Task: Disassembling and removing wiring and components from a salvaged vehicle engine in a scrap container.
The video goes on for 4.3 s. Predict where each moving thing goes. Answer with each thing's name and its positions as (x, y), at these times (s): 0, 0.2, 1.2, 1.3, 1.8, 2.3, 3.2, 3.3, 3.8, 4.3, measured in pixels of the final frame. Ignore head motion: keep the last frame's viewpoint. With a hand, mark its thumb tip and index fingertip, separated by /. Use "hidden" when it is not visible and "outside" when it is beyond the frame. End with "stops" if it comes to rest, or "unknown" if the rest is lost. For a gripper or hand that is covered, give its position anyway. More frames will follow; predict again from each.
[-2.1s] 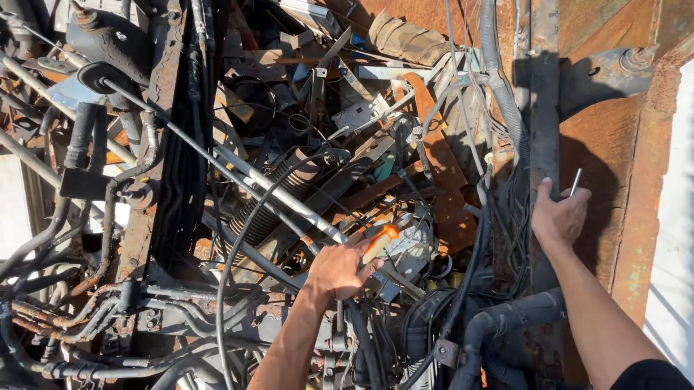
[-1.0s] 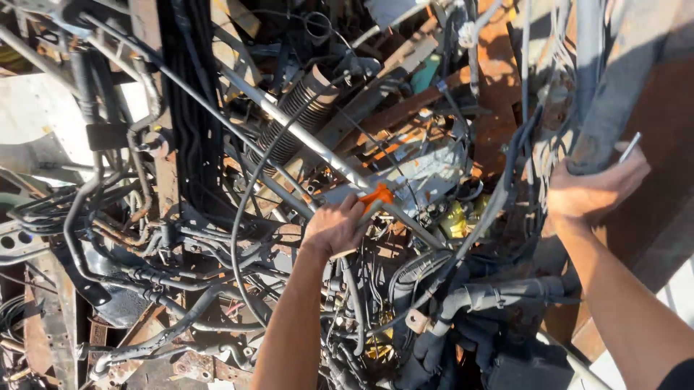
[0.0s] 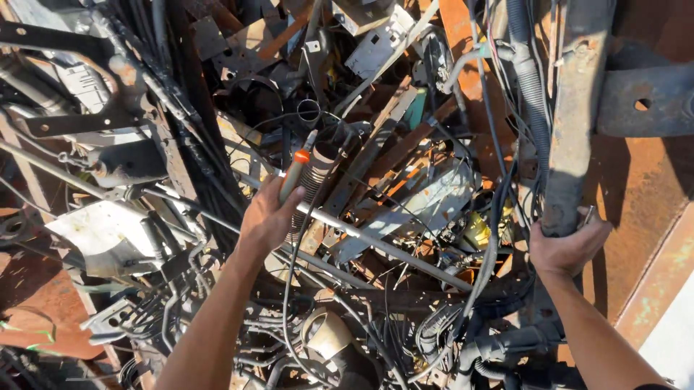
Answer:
orange-handled cutting pliers: (298, 165) (256, 174) (382, 40) outside outside outside outside outside outside outside
left hand: (301, 183)/(291, 183) (265, 204)/(256, 206) (389, 63)/(376, 75) (462, 9)/(441, 22) outside outside outside outside outside outside
right hand: (540, 216)/(579, 208) (541, 223)/(581, 213) (541, 223)/(591, 210) (536, 227)/(587, 213) (534, 231)/(575, 217) (526, 238)/(563, 226) (471, 256)/(497, 239) (469, 251)/(496, 235) (453, 240)/(484, 219) (491, 235)/(539, 212)

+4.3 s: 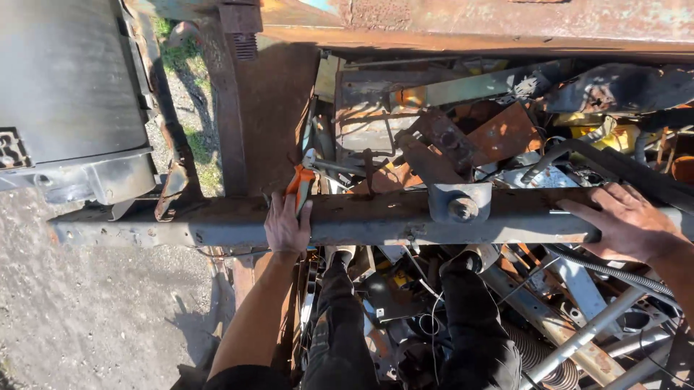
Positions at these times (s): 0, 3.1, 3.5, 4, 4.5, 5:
orange-handled cutting pliers: (303, 179) (371, 257) (477, 242) (492, 249) (489, 244) (494, 250)
gray corrugated wiring harness: hidden (549, 275) (561, 261) stops
left hand: (310, 203)/(295, 199) (378, 271)/(377, 266) (474, 272)/(474, 236) (485, 282)/(490, 240) (488, 284)/(478, 239) (491, 288)/(484, 246)
right hand: (593, 247)/(568, 202) (515, 212)/(518, 200) (505, 209)/(510, 201) stops

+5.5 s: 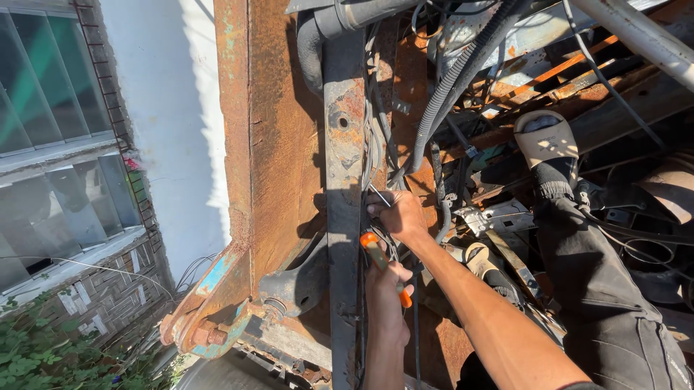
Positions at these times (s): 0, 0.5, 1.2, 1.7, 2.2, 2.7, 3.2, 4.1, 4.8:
orange-handled cutting pliers: (376, 251) (368, 259) (370, 253) (376, 274) (359, 340) (406, 269) (298, 261) (301, 194) (305, 194)
metal T-handle socket wrench: (380, 196) (385, 201) (397, 211) (367, 194) (432, 232) (446, 247) (401, 207) hidden hidden
gray corrugated wiring harness: (376, 222) (384, 216) (382, 213) (369, 234) (384, 254) (384, 254) (384, 254) (382, 189) (379, 206)
left hand: (399, 264)/(384, 243) (391, 279)/(376, 264) (397, 276)/(370, 261) (397, 321)/(386, 291) (386, 371)/(377, 357) (427, 307)/(420, 287) (337, 260)/(314, 250) (324, 208)/(309, 201) (326, 204)/(317, 202)
right hand: (371, 209)/(366, 200) (376, 212)/(373, 203) (373, 227)/(382, 207) (352, 215)/(355, 196) (412, 237)/(406, 235) (440, 247)/(432, 264) (390, 215)/(386, 199) (351, 224)/(347, 181) (353, 191)/(348, 195)

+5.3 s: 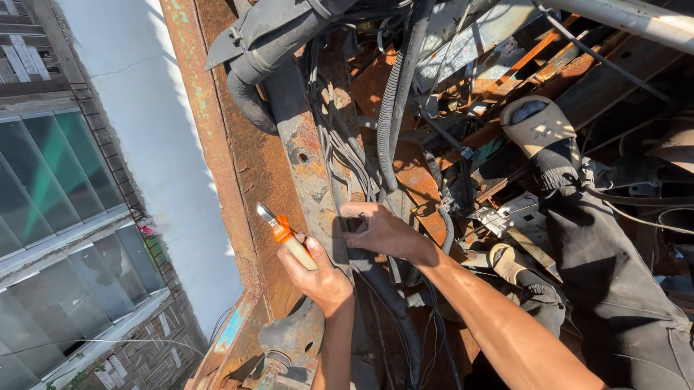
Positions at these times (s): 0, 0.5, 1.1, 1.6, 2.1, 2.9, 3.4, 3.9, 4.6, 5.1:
orange-handled cutting pliers: (286, 235) (279, 242) (283, 268) (283, 269) (281, 246) (276, 239) (284, 238) (285, 244) (274, 255) (271, 257)
metal T-handle socket wrench: hidden hidden hidden hidden hidden (334, 119) outside outside outside outside
left hand: (310, 239)/(299, 236) (306, 242)/(295, 239) (287, 272)/(294, 261) (282, 274)/(288, 259) (289, 249)/(295, 247) (283, 247)/(292, 246) (288, 244)/(297, 242) (292, 248)/(295, 247) (288, 261)/(273, 258) (288, 261)/(269, 259)
right hand: (337, 239)/(333, 226) (341, 237)/(337, 216) (435, 231)/(436, 236) unknown

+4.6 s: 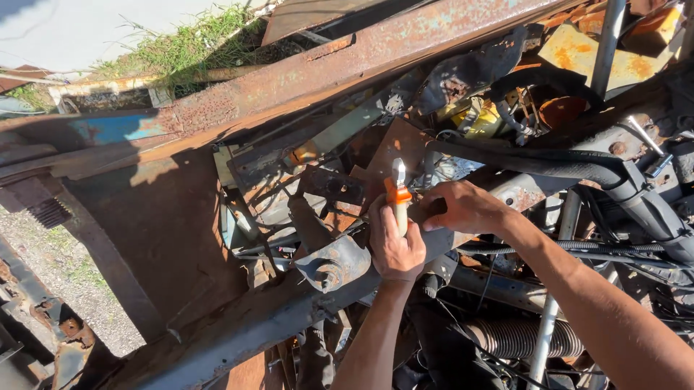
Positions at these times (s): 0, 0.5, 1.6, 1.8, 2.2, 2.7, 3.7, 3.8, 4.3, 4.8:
orange-handled cutting pliers: (399, 199) (395, 197) (394, 186) (395, 181) (407, 178) (405, 180) (396, 167) (391, 172) (408, 172) (413, 177)
gray corrugated wiring harness: hidden hidden (422, 266) (406, 269) (454, 235) (477, 246) (495, 226) (510, 211) (460, 233) (549, 233)
left hand: (406, 217)/(394, 199) (410, 219)/(394, 197) (410, 215)/(401, 201) (405, 214)/(400, 195) (407, 208)/(406, 189) (409, 208)/(409, 189) (399, 199)/(391, 187) (398, 199)/(386, 188) (410, 205)/(404, 189) (412, 205)/(409, 189)
right hand: (424, 223)/(424, 205) (423, 209)/(419, 202) (431, 230)/(436, 213) (424, 220)/(429, 202) (448, 249)/(445, 233) (464, 265)/(484, 264) (494, 260)/(502, 249) (506, 226)/(514, 213) (509, 185)/(495, 180) (547, 234)/(555, 223)

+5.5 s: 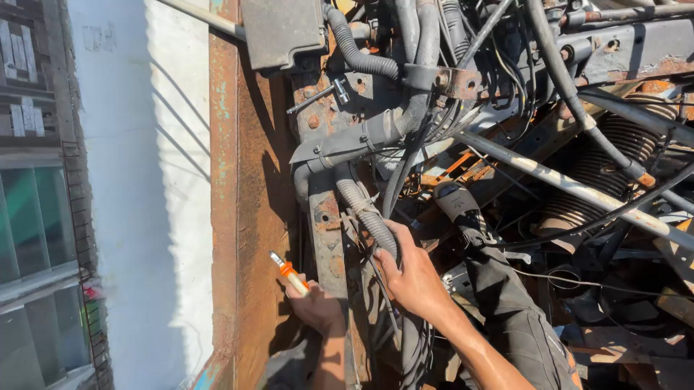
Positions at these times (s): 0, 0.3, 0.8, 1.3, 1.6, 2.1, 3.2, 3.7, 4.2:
orange-handled cutting pliers: (290, 273) (290, 273) (331, 233) (340, 172) (333, 189) hidden (329, 179) (340, 173) (353, 192)
left hand: (311, 279)/(302, 274) (309, 281)/(299, 275) (346, 263)/(337, 243) (349, 190)/(340, 195) (373, 186)/(362, 185) (364, 159)/(349, 158) (332, 188)/(334, 187) (351, 184)/(340, 189) (360, 209)/(352, 205)
right hand: (381, 249)/(387, 218) (371, 237)/(379, 237) (372, 233)/(385, 231) (372, 232)/(386, 228) (371, 231)/(386, 227) (361, 228)/(377, 225) (368, 236)/(384, 233) stops

